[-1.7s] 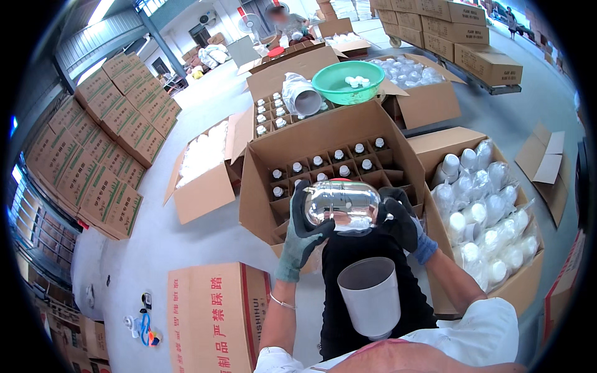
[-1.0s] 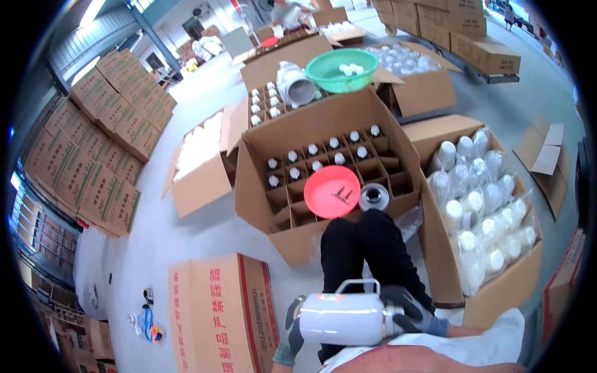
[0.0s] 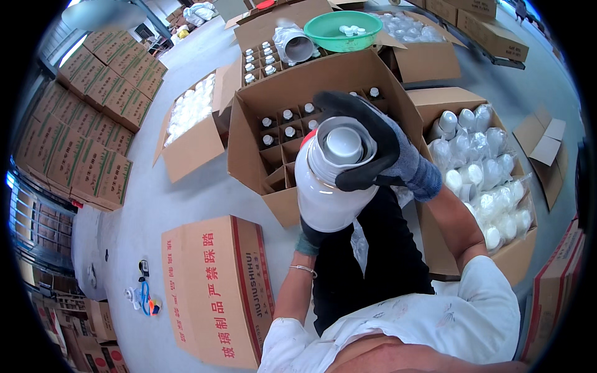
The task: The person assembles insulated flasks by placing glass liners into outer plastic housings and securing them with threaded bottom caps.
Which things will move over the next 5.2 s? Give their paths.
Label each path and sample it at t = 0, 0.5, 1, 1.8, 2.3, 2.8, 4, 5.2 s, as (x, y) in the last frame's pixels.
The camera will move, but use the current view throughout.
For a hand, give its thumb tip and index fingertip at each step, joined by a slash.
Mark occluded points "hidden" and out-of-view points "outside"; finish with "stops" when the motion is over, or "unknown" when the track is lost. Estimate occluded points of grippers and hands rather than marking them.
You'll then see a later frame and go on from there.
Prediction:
silver glass liner: (342, 146) (332, 146) (356, 228) (370, 237) hidden hidden hidden hidden
white flask housing with handle: (334, 185) (326, 189) (357, 238) (377, 244) (377, 258) (364, 256) (368, 262) (392, 212)
white threaded bottom cap: (371, 159) (371, 159) (371, 159) (351, 151) (352, 237) (365, 234) (358, 238) hidden
left hand: (330, 212)/(325, 195) (336, 224)/(330, 212) (346, 225)/(349, 214) (365, 171)/(363, 139) (353, 255)/(364, 230) (352, 263)/(364, 230) (369, 281)/(366, 233) (370, 229)/(386, 212)
right hand: (338, 189)/(326, 96) (311, 167)/(304, 117) (404, 200)/(394, 195) (364, 164)/(357, 143) (362, 191)/(353, 172) (432, 217)/(426, 186) (366, 251)/(344, 221) (415, 199)/(406, 177)

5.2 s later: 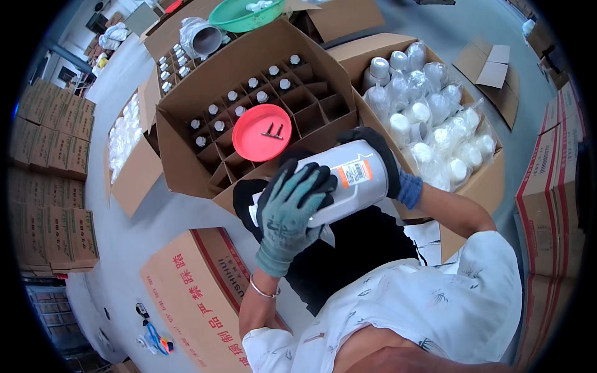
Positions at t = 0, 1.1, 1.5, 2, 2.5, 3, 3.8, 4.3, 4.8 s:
white flask housing with handle: (336, 184) (260, 184) (231, 222) (246, 221) (261, 209) (262, 244) (243, 184) (244, 179) (275, 223)
white threaded bottom cap: hidden (281, 144) (222, 193) (258, 199) (271, 173) (245, 212) hidden hidden (228, 250)
metal pronged key tool: (272, 132) (268, 138) (267, 140) (229, 123) (259, 158) (280, 117) (274, 138) stops
white cup lid: hidden hidden hidden hidden hidden hidden (352, 166) (345, 169) (331, 182)
left hand: (318, 208)/(328, 185) (213, 200)/(218, 188) (201, 237)/(209, 223) (207, 217)/(221, 210) (216, 214)/(221, 207) (231, 250)/(226, 237) (285, 196)/(281, 179) (276, 218)/(264, 203) (275, 224)/(260, 209)
right hand: (358, 162)/(343, 140) (285, 111)/(266, 103) (273, 149)/(270, 138) (239, 123)/(234, 122) (273, 172)/(249, 165) (274, 122)/(276, 120) (360, 172)/(356, 162) (347, 190)/(340, 146) (316, 178)/(299, 168)

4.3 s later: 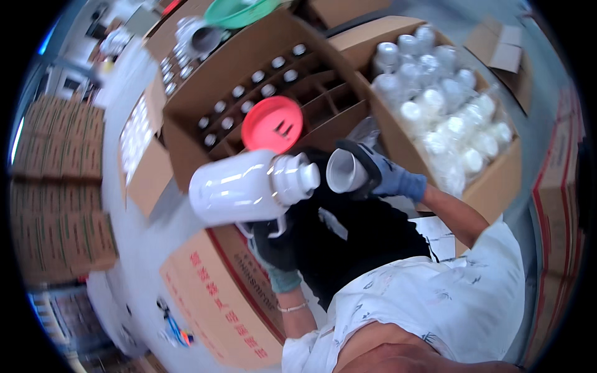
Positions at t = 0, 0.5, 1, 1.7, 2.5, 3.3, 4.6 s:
white flask housing with handle: (244, 187) (278, 229) (340, 249) (336, 248) (336, 248) (336, 248) (383, 49)
white cup lid: (345, 172) (330, 187) (307, 211) (300, 211) (300, 211) (300, 211) (390, 3)
clear plastic bag: (365, 132) (365, 132) (365, 132) (289, 98) (263, 107) (302, 176) (384, 41)
left hand: (281, 222)/(267, 209) (277, 230)/(262, 217) (308, 263)/(303, 251) (276, 152)/(256, 121) (271, 145)/(269, 135) (287, 241)/(286, 226) (360, 203)/(363, 182)
right hand: (351, 190)/(341, 145) (317, 181)/(301, 171) (307, 208)/(297, 192) (286, 42)/(268, 48) (268, 135)/(262, 110) (345, 199)/(339, 175) (384, 41)/(388, 40)

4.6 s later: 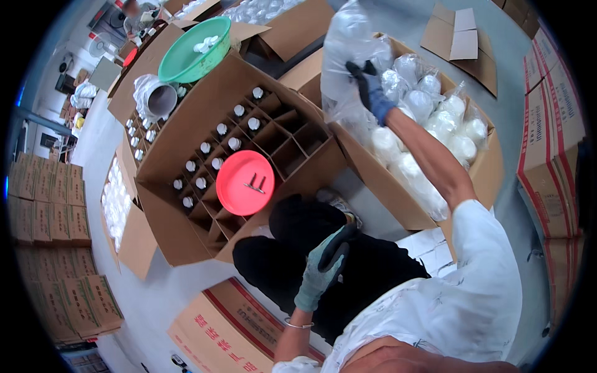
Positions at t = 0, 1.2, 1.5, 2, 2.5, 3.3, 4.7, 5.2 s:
white flask housing with handle: (350, 75) (329, 90) stops
clear plastic bag: (350, 65) (328, 86) stops
white flask housing with handle: hidden (347, 53) (331, 181) (345, 307) (294, 268) (311, 280) stops
white cup lid: hidden (355, 16) (342, 102) (338, 267) (410, 144) stops
white threaded bottom cap: hidden hidden hidden hidden hidden (313, 255) (221, 204) (292, 142)
left hand: (351, 250)/(351, 227) (333, 200)/(316, 176) (316, 197)/(288, 169) (314, 265)/(301, 248) (301, 270)/(283, 254) (268, 304)/(269, 282) (219, 217)/(229, 194) (292, 207)/(283, 190)
right hand: (350, 66)/(353, 62) (358, 56)/(346, 53) (375, 200)/(353, 150) (361, 257)/(314, 227) (364, 174)/(357, 158) (341, 236)/(322, 221) (246, 208)/(223, 182) (288, 146)/(289, 134)

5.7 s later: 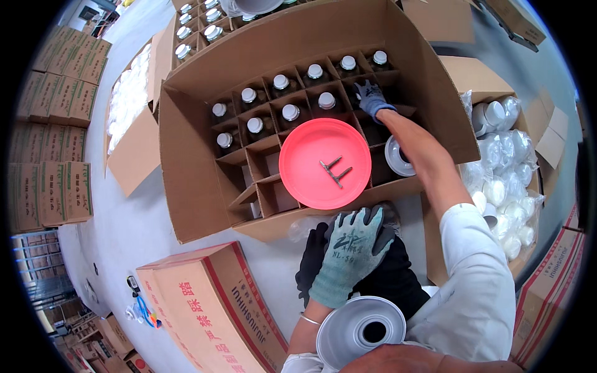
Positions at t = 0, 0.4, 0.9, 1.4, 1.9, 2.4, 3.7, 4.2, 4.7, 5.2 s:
white flask housing with handle: (362, 332) (362, 332) (362, 332) (360, 359) (326, 353) outside (376, 352) (376, 352) (386, 361) (376, 370)
white threaded bottom cap: (401, 156) (401, 156) (401, 156) (401, 156) (401, 156) (401, 156) (332, 208) (380, 298) (380, 337) (399, 326)
silver glass liner: (362, 93) (380, 116) outside outside (361, 360) outside (383, 362) (383, 362) hidden hidden
left hand: (388, 238)/(378, 211) (365, 227)/(325, 191) (328, 363)/(262, 350) (321, 367)/(298, 346) (313, 340)/(296, 332) unknown
right hand: (355, 95)/(354, 80) (423, 118)/(415, 116) (416, 309)/(424, 279) (405, 367)/(405, 350) outside outside (372, 245)/(380, 231) (393, 269)/(376, 248) (384, 345)/(370, 328) (393, 364)/(372, 345)

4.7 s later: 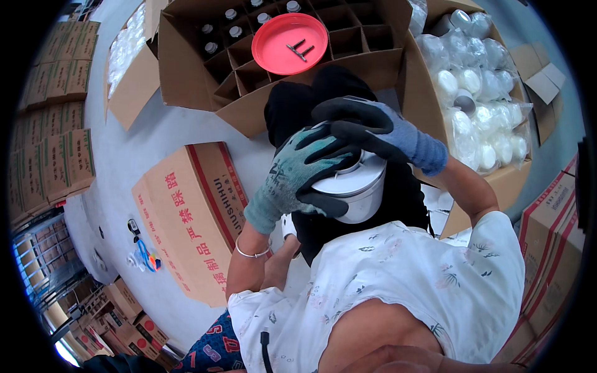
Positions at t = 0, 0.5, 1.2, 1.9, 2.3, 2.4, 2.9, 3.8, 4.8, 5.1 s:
white flask housing with handle: (354, 196) (341, 205) (350, 206) (352, 203) (352, 202) (352, 203) (370, 195) (373, 207) (377, 172) (385, 154)
white threaded bottom cap: (347, 168) (356, 175) (372, 190) (370, 190) (369, 189) (373, 190) (411, 180) (420, 198) (438, 153) hidden
left hand: (335, 214)/(347, 158) (326, 177)/(314, 144) (335, 167)/(336, 141) (331, 171)/(331, 145) (333, 172)/(329, 146) (336, 167)/(337, 142) (343, 190)/(336, 157) (344, 207)/(344, 172) (338, 144)/(346, 129) (342, 142)/(352, 123)
right hand: (335, 132)/(320, 117) (354, 171)/(325, 143) (370, 198)/(341, 172) (367, 194)/(337, 167) (365, 192)/(339, 164) (368, 192)/(344, 163) (428, 185)/(426, 168) (416, 196)/(413, 161) (420, 145)/(413, 107) (411, 134)/(409, 96)

